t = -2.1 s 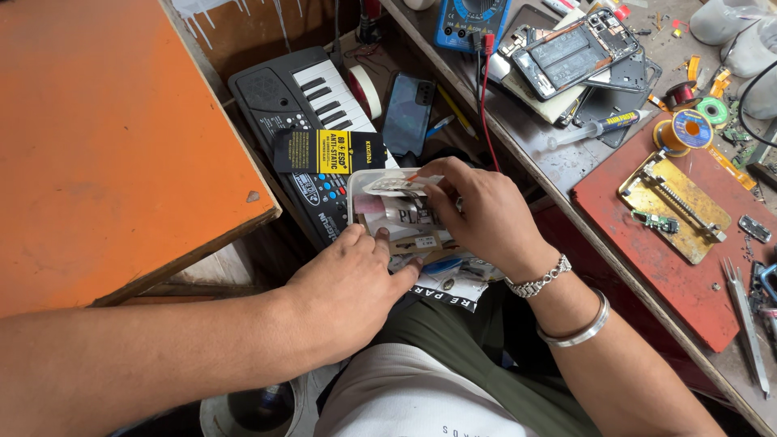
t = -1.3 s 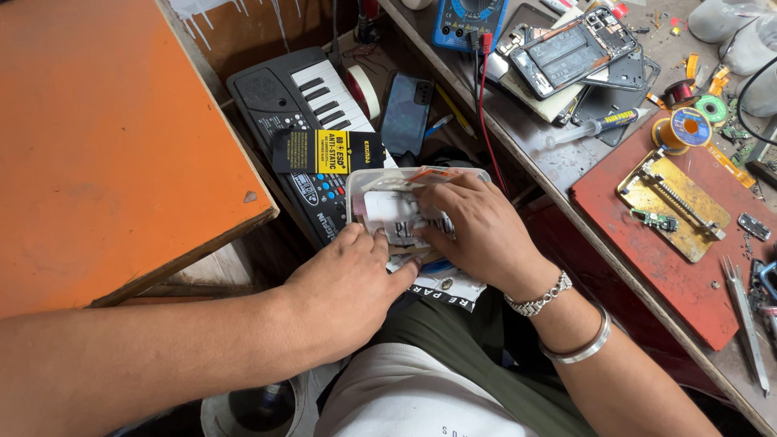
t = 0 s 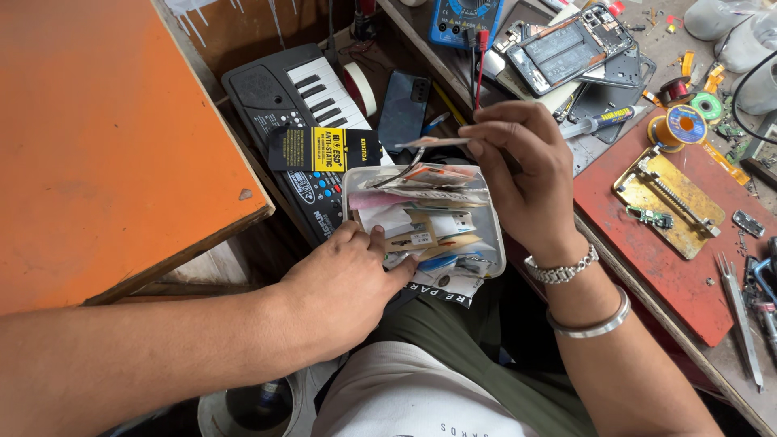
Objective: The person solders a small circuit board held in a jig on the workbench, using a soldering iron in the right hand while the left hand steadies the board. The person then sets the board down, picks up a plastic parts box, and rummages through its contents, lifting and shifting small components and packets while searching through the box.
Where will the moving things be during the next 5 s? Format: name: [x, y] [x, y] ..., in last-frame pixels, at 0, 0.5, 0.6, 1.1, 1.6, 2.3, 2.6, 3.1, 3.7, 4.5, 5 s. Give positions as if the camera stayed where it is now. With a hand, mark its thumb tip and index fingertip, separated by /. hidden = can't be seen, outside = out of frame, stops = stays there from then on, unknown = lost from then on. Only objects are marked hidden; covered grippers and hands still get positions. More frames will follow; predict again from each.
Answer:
orange and white packet: [435, 142] [414, 168] [411, 182] [413, 180] [418, 181] [421, 197] [412, 176] stops
teal packet with flex cable: hidden hidden hidden hidden hidden [424, 185] [428, 179] [433, 170] [447, 161] [447, 160] [436, 168]
left hand: [369, 294]/[407, 253] [370, 294]/[407, 252] [371, 294]/[409, 251] [370, 294]/[403, 250] [371, 303]/[411, 253] [372, 304]/[411, 251] [374, 309]/[409, 251] [374, 309]/[412, 251] [373, 309]/[410, 251] [373, 306]/[412, 252] [381, 297]/[414, 242]
right hand: [477, 144]/[470, 131] [453, 167]/[440, 158] [452, 184]/[437, 172] [440, 189]/[434, 163] [463, 197]/[451, 180] [454, 197]/[448, 185] [457, 181]/[456, 173] [462, 171]/[458, 163] [473, 152]/[471, 147] [473, 151]/[471, 145] [458, 176]/[450, 158]

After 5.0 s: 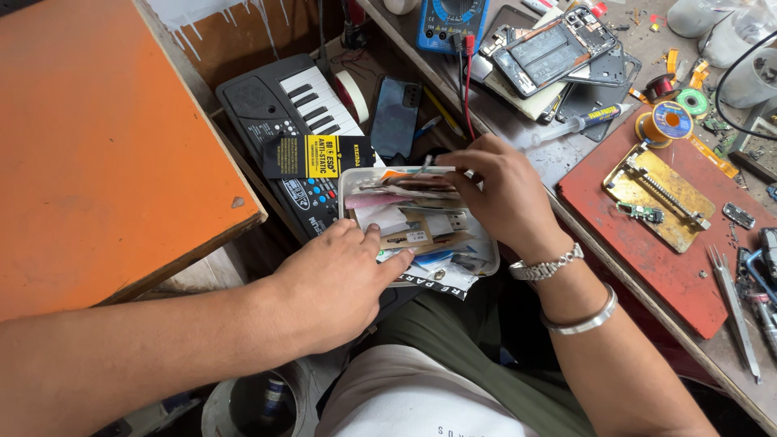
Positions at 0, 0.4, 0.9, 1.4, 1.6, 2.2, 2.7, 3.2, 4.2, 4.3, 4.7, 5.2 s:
teal packet with flex cable: [427, 170] [445, 181] hidden hidden hidden hidden hidden hidden hidden hidden hidden hidden
green packet: hidden hidden hidden [417, 194] [424, 201] [437, 205] [446, 204] [450, 188] [448, 188] stops
blue and white packet: [433, 257] [433, 257] [431, 250] [436, 224] [430, 249] [431, 253] [445, 242] [435, 246] [433, 237] [433, 237] [440, 238] [435, 242]
left hand: [377, 299]/[408, 244] [415, 256]/[408, 218] [404, 208]/[433, 169] [412, 172]/[424, 145] [416, 168]/[431, 146] [412, 188]/[419, 181] [414, 190]/[422, 179] [422, 204]/[432, 168] [417, 184]/[430, 164] [417, 185]/[431, 164] [415, 190]/[430, 168] [413, 196]/[430, 168]
right hand: [450, 177]/[441, 159] [467, 263]/[461, 247] [450, 271]/[443, 263] [457, 235]/[460, 195] [452, 256]/[441, 244] [449, 258]/[435, 233] [462, 244]/[474, 217] [450, 259]/[441, 222] [458, 243]/[461, 220] [459, 248]/[461, 223] [446, 254]/[436, 236] [425, 262]/[428, 212]

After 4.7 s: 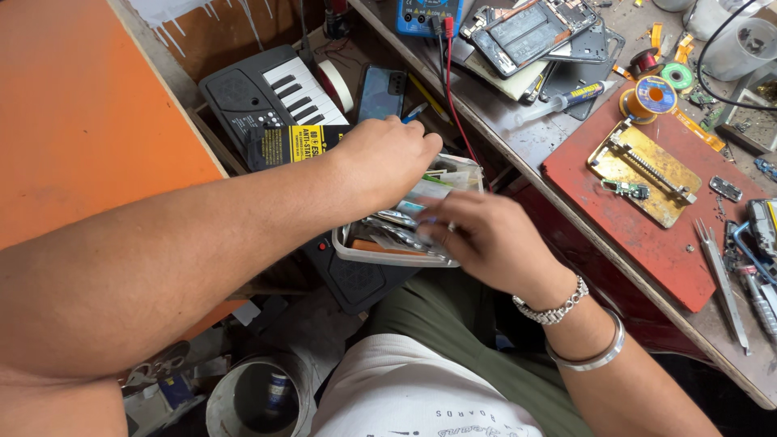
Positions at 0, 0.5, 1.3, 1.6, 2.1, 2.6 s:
blue and white packet: [425, 220] [421, 224] [437, 214] [429, 200] [426, 195] [437, 186]
right hand: [430, 235]/[420, 216] [410, 243]/[413, 194] [442, 228]/[437, 195] [439, 231]/[449, 203] [441, 250]/[426, 233] [436, 237]/[427, 206]

